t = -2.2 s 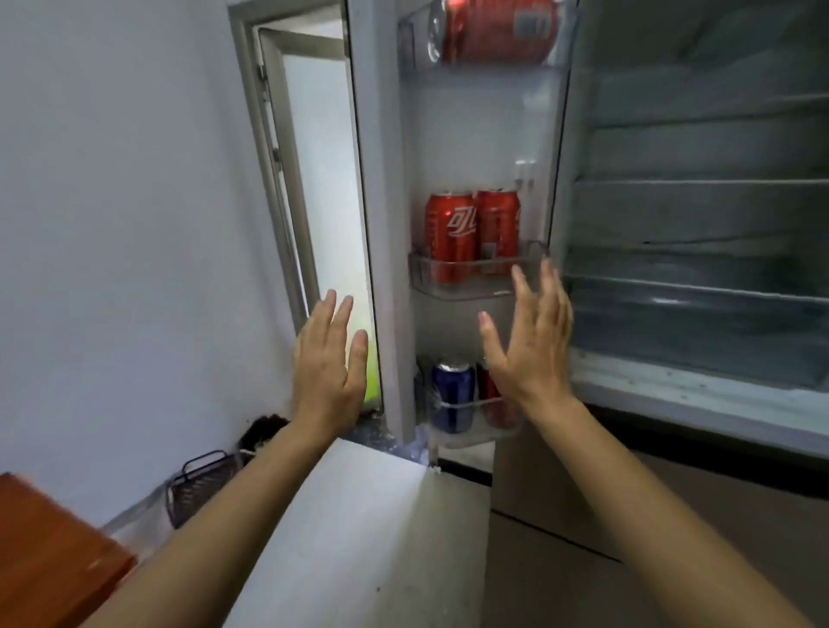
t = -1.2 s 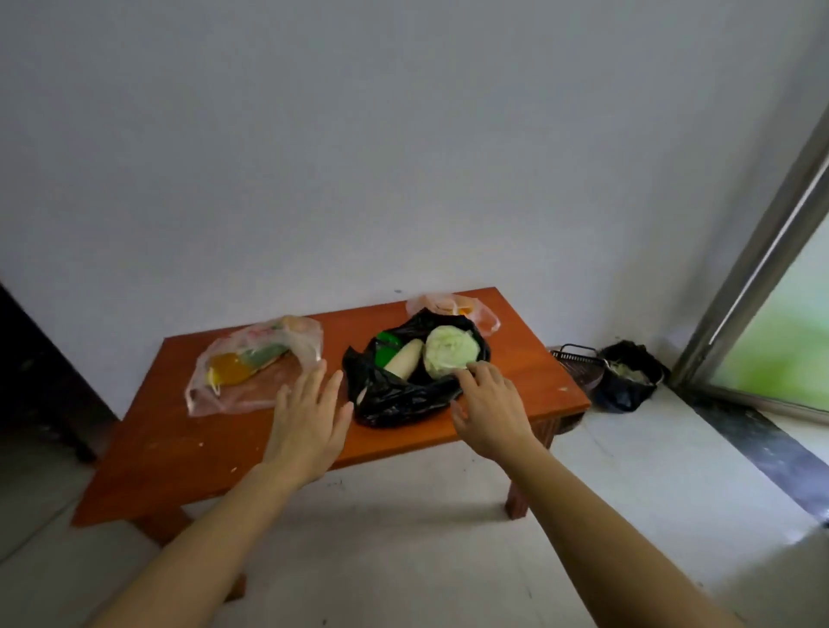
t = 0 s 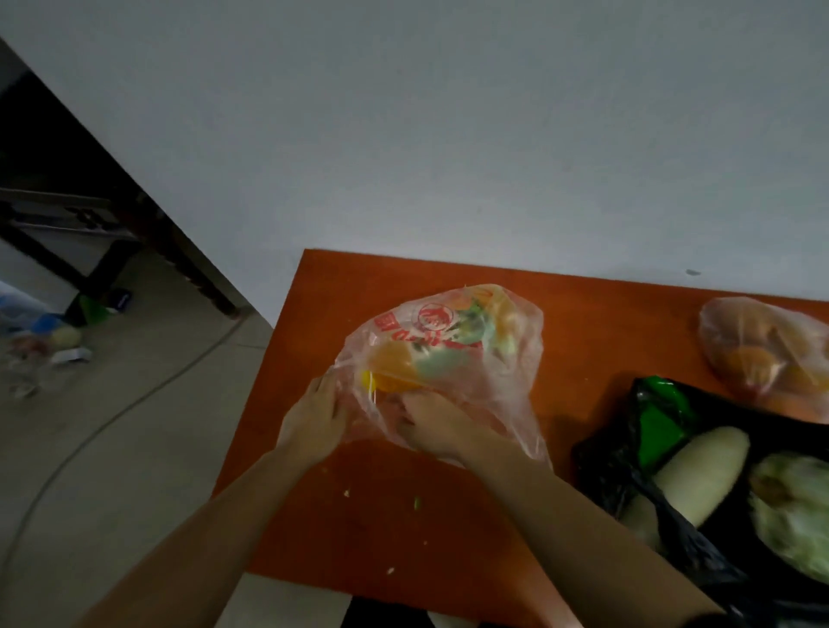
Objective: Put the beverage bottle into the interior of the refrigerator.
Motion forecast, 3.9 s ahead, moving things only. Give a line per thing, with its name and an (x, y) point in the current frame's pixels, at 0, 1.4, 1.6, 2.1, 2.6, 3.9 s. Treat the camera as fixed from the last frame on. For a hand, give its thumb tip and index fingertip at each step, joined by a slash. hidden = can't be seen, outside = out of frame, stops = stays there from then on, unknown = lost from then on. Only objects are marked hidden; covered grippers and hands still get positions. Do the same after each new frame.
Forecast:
orange juice bottle: (438, 350) (472, 384) (479, 383) (606, 300) outside hidden
clear plastic bag with red print: (434, 369) (446, 395) (442, 439) (443, 419) (443, 419) hidden
left hand: (347, 394)/(345, 366) (373, 327)/(369, 322) (416, 318)/(424, 326) (508, 254)/(552, 304) (798, 393)/(704, 377) unknown
right hand: (400, 411)/(403, 415) (467, 311)/(508, 326) (503, 316)/(541, 327) outside unknown

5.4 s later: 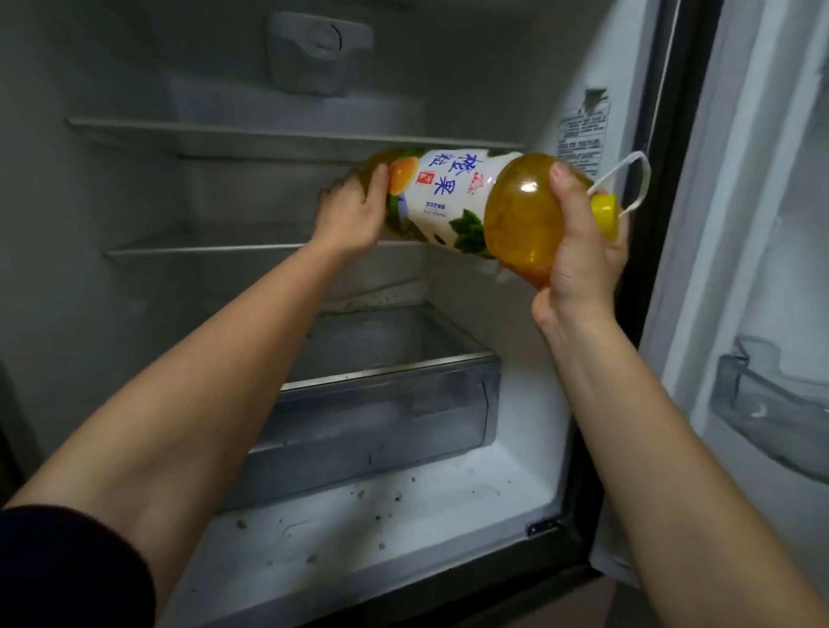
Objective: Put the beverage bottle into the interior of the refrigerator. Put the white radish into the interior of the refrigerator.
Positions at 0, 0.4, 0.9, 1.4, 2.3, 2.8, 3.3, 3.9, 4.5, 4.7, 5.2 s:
orange juice bottle: (473, 202) (461, 194) (435, 194) (427, 195) (374, 185) stops
left hand: (385, 157)/(372, 183) (401, 223)/(368, 245) (400, 221)/(373, 241) (392, 225)/(369, 234) outside/(98, 569) unknown
right hand: (548, 174)/(576, 181) (444, 188)/(494, 163) (429, 201)/(483, 170) (426, 205)/(472, 189) (340, 462)/(370, 377) unknown

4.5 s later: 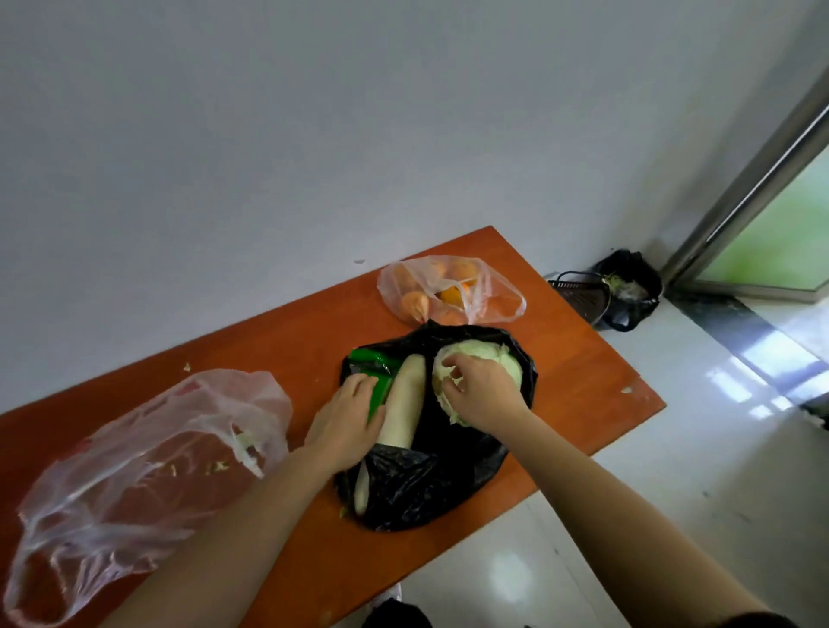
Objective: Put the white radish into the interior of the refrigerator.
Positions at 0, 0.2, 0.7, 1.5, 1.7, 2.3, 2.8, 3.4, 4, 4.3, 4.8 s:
white radish: (400, 412) (400, 412) (394, 420) (392, 393) (388, 401) (392, 393) (395, 428) outside hidden hidden hidden
black plastic bag: (434, 447) (434, 447) (425, 448) (421, 444) (421, 444) (413, 451) (421, 462) (421, 462) hidden hidden hidden
left hand: (384, 403)/(374, 375) (386, 420)/(377, 416) (367, 455)/(364, 433) (378, 439)/(372, 395) (379, 441)/(369, 401) (335, 438)/(343, 422) (324, 380)/(350, 397) outside unknown
right hand: (446, 376)/(445, 362) (425, 405)/(438, 406) (377, 399)/(414, 417) (391, 361)/(411, 388) (386, 373)/(408, 393) (396, 359)/(438, 368) (425, 403)/(441, 415) unknown

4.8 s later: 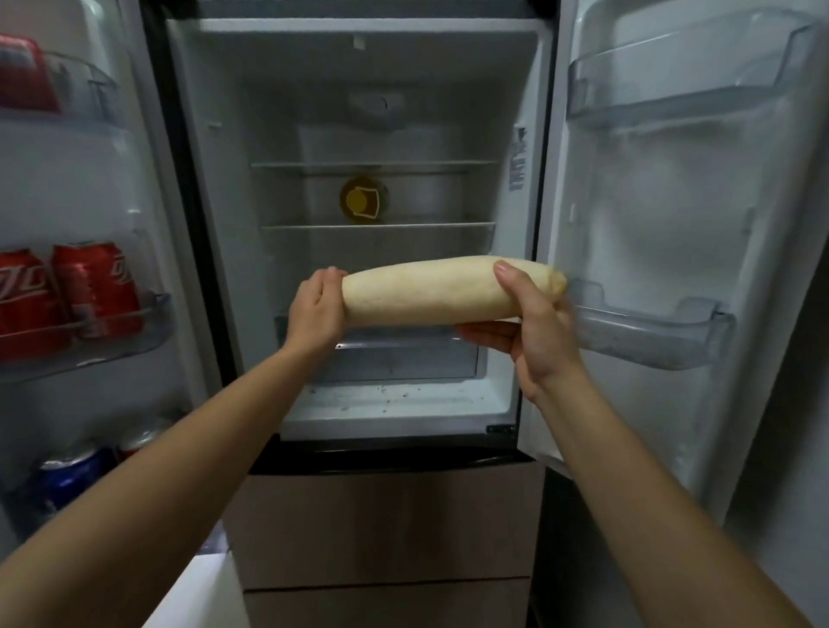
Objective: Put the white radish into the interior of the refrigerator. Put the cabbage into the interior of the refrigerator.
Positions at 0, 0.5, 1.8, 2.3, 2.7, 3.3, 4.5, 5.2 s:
white radish: (447, 290) (437, 220) (445, 242) (439, 275) (432, 269) (438, 275) hidden hidden
left hand: (332, 268)/(351, 278) (357, 204)/(370, 207) (379, 250)/(372, 225) (384, 300)/(379, 306) (386, 302)/(379, 309) (384, 301)/(380, 308) outside unknown
right hand: (495, 268)/(502, 267) (467, 207)/(476, 200) (494, 257)/(494, 258) (471, 277)/(478, 278) (434, 277)/(446, 265) (447, 293)/(463, 282) (76, 487)/(109, 424) unknown

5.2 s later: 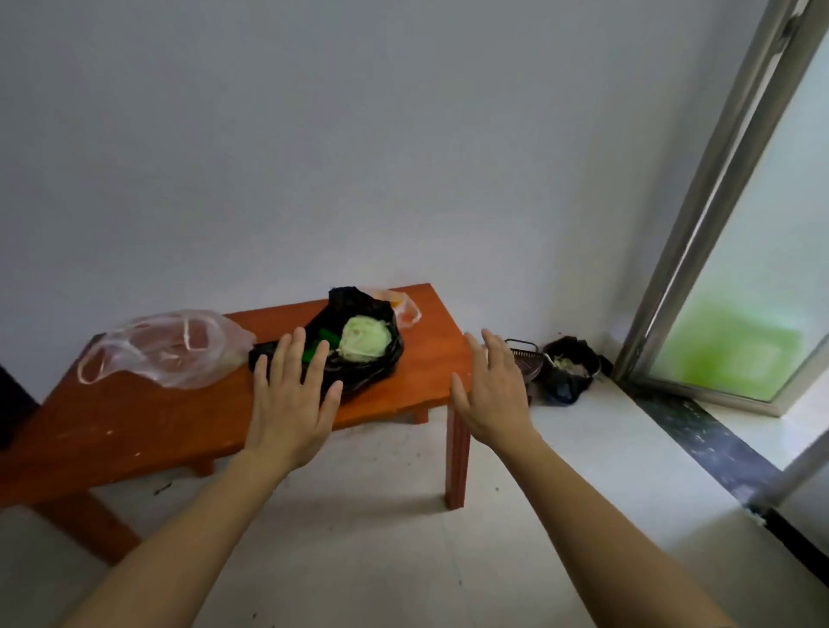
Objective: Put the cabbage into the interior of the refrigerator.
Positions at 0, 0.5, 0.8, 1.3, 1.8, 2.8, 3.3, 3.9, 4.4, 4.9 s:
green cabbage: (365, 338) (365, 338) (365, 338) (363, 345) (358, 343) (330, 298) (457, 346) hidden hidden hidden
left hand: (337, 381)/(320, 346) (317, 324)/(308, 312) (330, 313)/(329, 316) (356, 315)/(352, 327) (354, 313)/(359, 329) (320, 267)/(331, 267) (424, 278)/(466, 258) unknown
right hand: (455, 375)/(472, 339) (371, 328)/(373, 308) (360, 332)/(373, 317) (364, 316)/(382, 324) (358, 315)/(387, 320) (326, 287)/(365, 280) (415, 342)/(501, 313) unknown

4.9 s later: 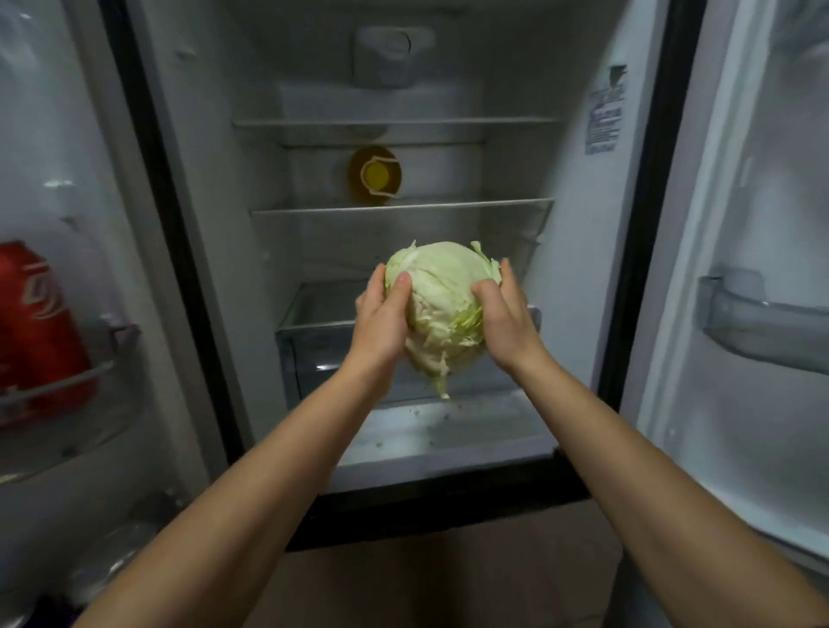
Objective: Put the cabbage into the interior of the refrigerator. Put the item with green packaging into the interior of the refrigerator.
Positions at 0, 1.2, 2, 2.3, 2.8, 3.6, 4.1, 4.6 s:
green cabbage: (442, 302) (403, 259) (404, 253) (404, 253) (404, 253) hidden hidden hidden
left hand: (408, 268)/(388, 258) (382, 226)/(382, 227) (395, 268)/(391, 265) (376, 299)/(361, 300) (340, 419)/(315, 390) unknown
right hand: (475, 280)/(493, 259) (417, 224)/(419, 227) (417, 262)/(425, 257) (424, 297)/(426, 297) (406, 367)/(419, 328) unknown

